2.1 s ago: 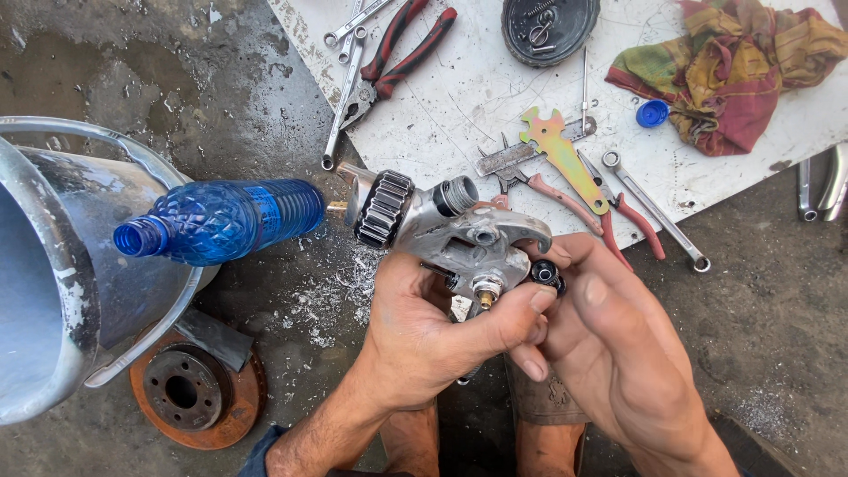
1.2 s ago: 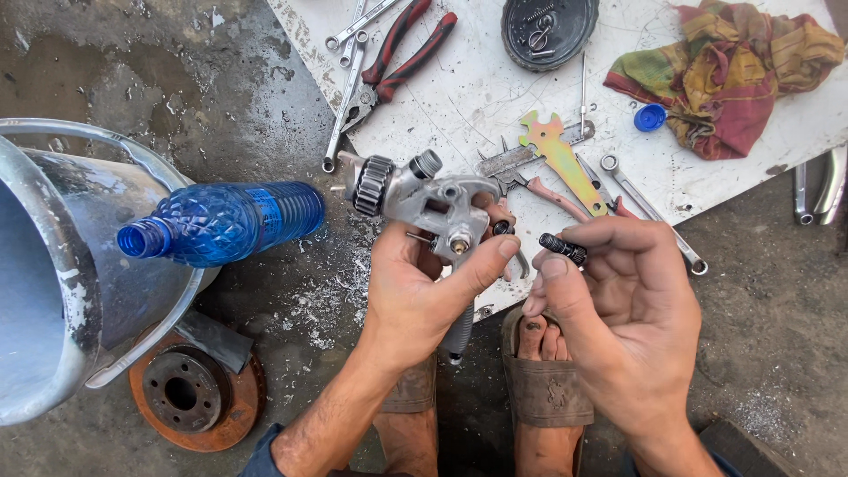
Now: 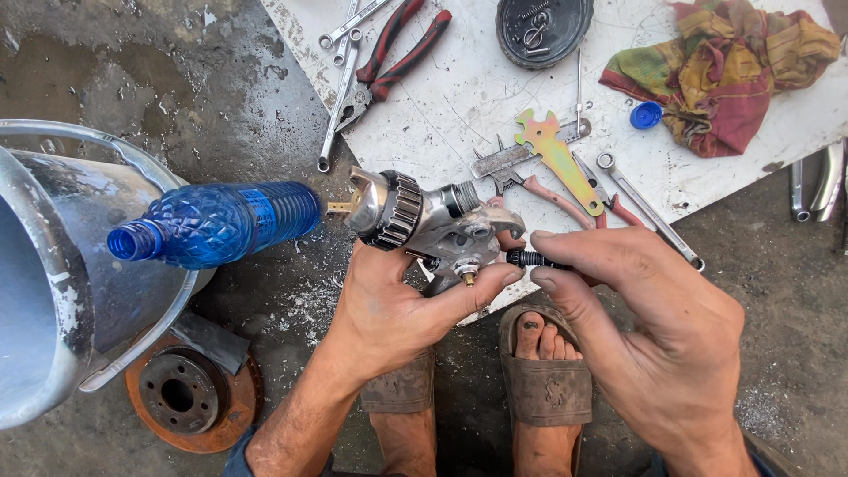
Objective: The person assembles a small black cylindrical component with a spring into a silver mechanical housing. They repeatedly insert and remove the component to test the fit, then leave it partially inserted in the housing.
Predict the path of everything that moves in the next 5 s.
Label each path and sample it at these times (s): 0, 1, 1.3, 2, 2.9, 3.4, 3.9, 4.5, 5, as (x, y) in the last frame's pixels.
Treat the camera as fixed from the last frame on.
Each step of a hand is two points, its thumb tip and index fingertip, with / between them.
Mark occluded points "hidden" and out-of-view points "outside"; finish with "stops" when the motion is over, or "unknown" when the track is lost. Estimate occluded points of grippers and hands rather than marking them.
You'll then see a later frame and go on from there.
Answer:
silver spray gun body: (450, 236) (447, 215) (460, 218) (453, 226) (453, 224) (455, 233) (461, 236) (469, 238) (462, 238)
left hand: (508, 267)/(503, 226) (500, 244)/(492, 220) (512, 249)/(508, 217) (505, 255)/(501, 223) (507, 257)/(506, 230) (510, 266)/(509, 235) (516, 268)/(521, 248) (519, 272)/(521, 256) (514, 270)/(519, 244)
right hand: (544, 274)/(544, 249) (542, 270)/(555, 234) (558, 256)/(547, 262) (536, 279)/(541, 257) (575, 266)/(528, 294) (543, 290)/(551, 260) (574, 274)/(542, 305) (551, 285)/(554, 258) (550, 285)/(555, 277)

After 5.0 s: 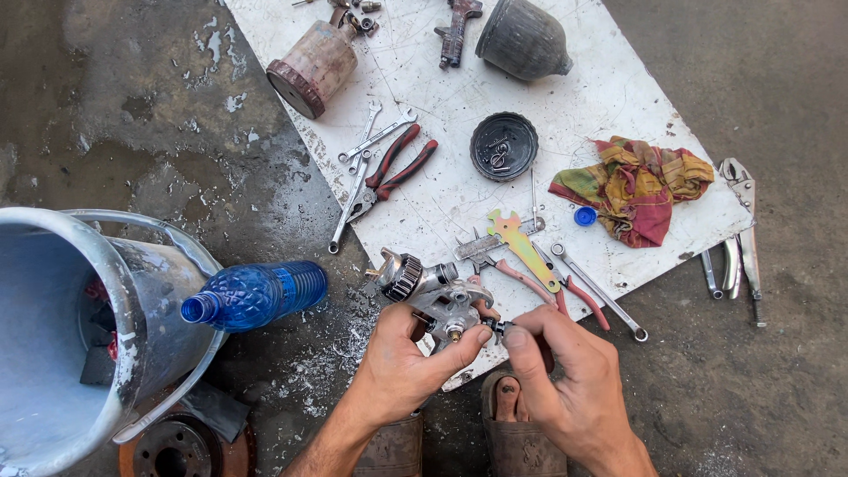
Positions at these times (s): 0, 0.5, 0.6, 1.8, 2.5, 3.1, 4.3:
right hand: (509, 341)/(514, 336) (508, 340)/(511, 342) (518, 332)/(513, 348) (505, 337)/(504, 361) (509, 336)/(501, 360) (505, 342)/(496, 330) (499, 344)/(491, 348)

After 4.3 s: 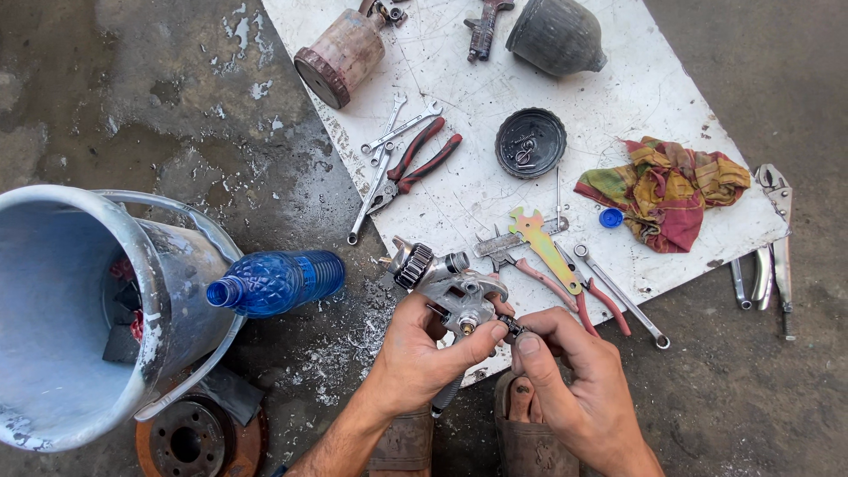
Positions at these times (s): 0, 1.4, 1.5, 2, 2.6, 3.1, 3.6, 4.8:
silver spray gun body: (460, 298) (467, 295) (468, 295) (471, 296) (473, 298) (474, 299) (476, 300) (468, 282)
small black cylindrical knob: (511, 326) (515, 325) (514, 325) (513, 324) (516, 329) (514, 323) (516, 325) (506, 277)
left hand: (499, 326)/(499, 306) (486, 332)/(492, 295) (490, 331)/(494, 289) (494, 333)/(496, 297) (497, 336)/(496, 284) (496, 334)/(499, 289) (495, 336)/(497, 286) (483, 312)/(479, 263)
right hand: (524, 344)/(515, 347) (522, 343)/(524, 331) (517, 342)/(521, 334) (518, 341)/(521, 329) (538, 332)/(522, 332) (519, 340)/(533, 325) (516, 342)/(531, 327) (567, 308)/(513, 321)

